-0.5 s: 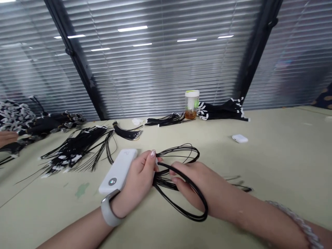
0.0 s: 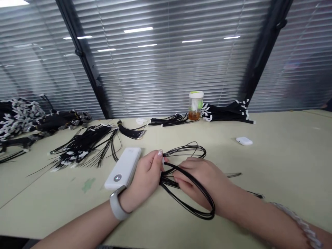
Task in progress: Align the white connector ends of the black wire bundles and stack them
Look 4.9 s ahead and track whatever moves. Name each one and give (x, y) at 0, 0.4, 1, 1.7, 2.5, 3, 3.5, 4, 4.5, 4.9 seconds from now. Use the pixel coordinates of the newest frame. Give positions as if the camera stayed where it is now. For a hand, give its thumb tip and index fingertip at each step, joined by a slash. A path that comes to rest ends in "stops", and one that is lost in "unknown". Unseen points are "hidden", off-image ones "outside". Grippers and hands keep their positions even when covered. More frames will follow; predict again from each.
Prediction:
looped black wire bundle with white connectors: (175, 177) (179, 178) (183, 176) (184, 185) (182, 190) (182, 190) (175, 167) (175, 170) (176, 172) (176, 175)
left hand: (161, 152)/(164, 167) (160, 149)/(165, 161) (162, 149)/(166, 161) (163, 151)/(166, 167) (165, 153)/(168, 171) (166, 155)/(166, 172) (150, 146)/(157, 155) (156, 149)/(161, 162) (159, 151)/(162, 166) (159, 150)/(162, 165)
right hand: (178, 177)/(183, 184) (194, 167)/(203, 177) (212, 143)/(211, 145) (189, 155)/(186, 156) (184, 168)/(184, 173) (184, 170)/(183, 172) (192, 157)/(206, 162) (175, 180)/(176, 186) (176, 184)/(177, 187) (186, 174)/(188, 181)

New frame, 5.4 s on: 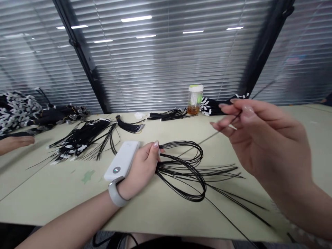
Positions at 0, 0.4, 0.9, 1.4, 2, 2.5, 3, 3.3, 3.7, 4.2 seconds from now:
looped black wire bundle with white connectors: (179, 168) (181, 173) (181, 178) (181, 179) (178, 181) (180, 183) (182, 185) (182, 185) (181, 186) (181, 182)
left hand: (158, 143)/(160, 159) (159, 144)/(163, 157) (161, 146)/(165, 161) (162, 147)/(166, 161) (164, 150)/(165, 165) (163, 151)/(164, 167) (165, 154)/(163, 170) (167, 155)/(162, 171) (167, 153)/(164, 170) (167, 154)/(161, 168)
right hand: (235, 115)/(228, 104) (185, 151)/(187, 156) (181, 158)/(183, 168) (182, 160)/(184, 170) (177, 163)/(176, 168) (177, 163)/(180, 167) (180, 162)/(180, 168) (178, 163)/(183, 169) (176, 167)/(183, 172) (176, 159)/(179, 163)

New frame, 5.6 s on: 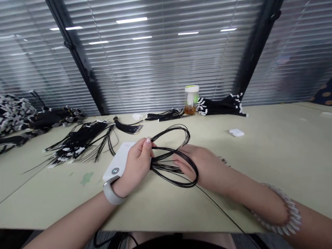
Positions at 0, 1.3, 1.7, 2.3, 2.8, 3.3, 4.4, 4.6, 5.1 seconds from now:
looped black wire bundle with white connectors: (170, 160) (180, 177) (181, 180) (182, 182) (170, 158) (172, 161) (176, 165) stops
left hand: (151, 139)/(154, 150) (161, 146)/(161, 164) (162, 148)/(162, 167) (166, 152)/(164, 169) (148, 138)/(151, 150) (150, 140)/(155, 152) (155, 142)/(156, 156) stops
right hand: (178, 158)/(182, 165) (176, 155)/(176, 159) (175, 160)/(177, 163) (173, 160)/(178, 165) (184, 146)/(192, 143) (171, 168)/(181, 176) (232, 117)/(226, 94) (223, 111)/(227, 91) (197, 130)/(194, 129)

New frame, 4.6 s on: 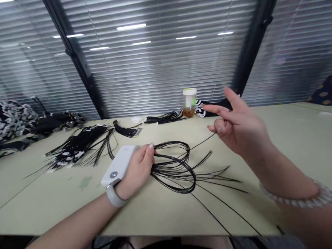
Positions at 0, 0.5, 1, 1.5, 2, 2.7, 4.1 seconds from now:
looped black wire bundle with white connectors: (174, 167) (174, 168) (175, 178) (175, 180) (175, 182) (167, 162) (169, 162)
left hand: (153, 146)/(155, 159) (153, 146)/(155, 159) (156, 149)/(156, 165) (159, 150)/(157, 168) (162, 150)/(160, 168) (146, 142)/(150, 153) (149, 146)/(152, 160)
right hand: (218, 115)/(221, 95) (193, 133)/(190, 132) (173, 159)/(169, 158) (172, 159)/(172, 157) (173, 161)/(170, 165) (179, 151)/(184, 142) (167, 168)/(174, 175)

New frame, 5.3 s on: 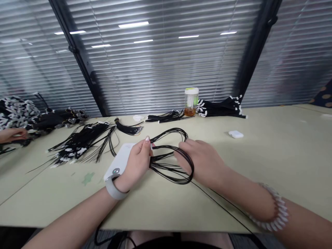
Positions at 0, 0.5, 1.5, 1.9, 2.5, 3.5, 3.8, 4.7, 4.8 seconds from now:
looped black wire bundle with white connectors: (170, 159) (174, 165) (177, 176) (177, 173) (167, 153) (170, 162) (173, 161) (176, 176) (176, 177)
left hand: (149, 139)/(153, 152) (154, 142)/(157, 153) (161, 146)/(159, 164) (161, 146)/(159, 163) (146, 137)/(149, 149) (153, 140)/(154, 154) (150, 139)/(153, 152) (159, 147)/(158, 164) (159, 148)/(158, 164)
right hand: (181, 152)/(183, 159) (197, 132)/(188, 123) (174, 158)/(174, 161) (173, 155)/(177, 159) (182, 163)/(188, 173) (177, 161)/(180, 166) (201, 126)/(195, 119) (175, 158)/(178, 162) (175, 157)/(178, 162)

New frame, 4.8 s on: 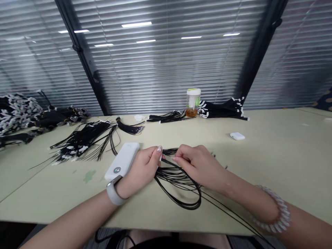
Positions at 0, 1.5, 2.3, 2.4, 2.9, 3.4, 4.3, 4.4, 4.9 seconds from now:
looped black wire bundle with white connectors: (177, 178) (177, 180) (176, 171) (176, 168) (178, 169) (185, 162) (174, 161) (173, 157) (172, 156)
left hand: (161, 149)/(159, 165) (165, 150)/(163, 167) (161, 148)/(158, 162) (157, 145)/(157, 160) (162, 146)/(161, 162) (173, 163)/(171, 170) (158, 145)/(158, 155) (155, 143)/(157, 151) (152, 143)/(155, 152)
right hand: (176, 158)/(179, 163) (173, 161)/(177, 165) (177, 153)/(177, 151) (178, 150)/(180, 140) (184, 144)/(179, 146) (189, 132)/(185, 133) (180, 147)/(186, 126) (181, 146)/(191, 131) (177, 166)/(178, 170)

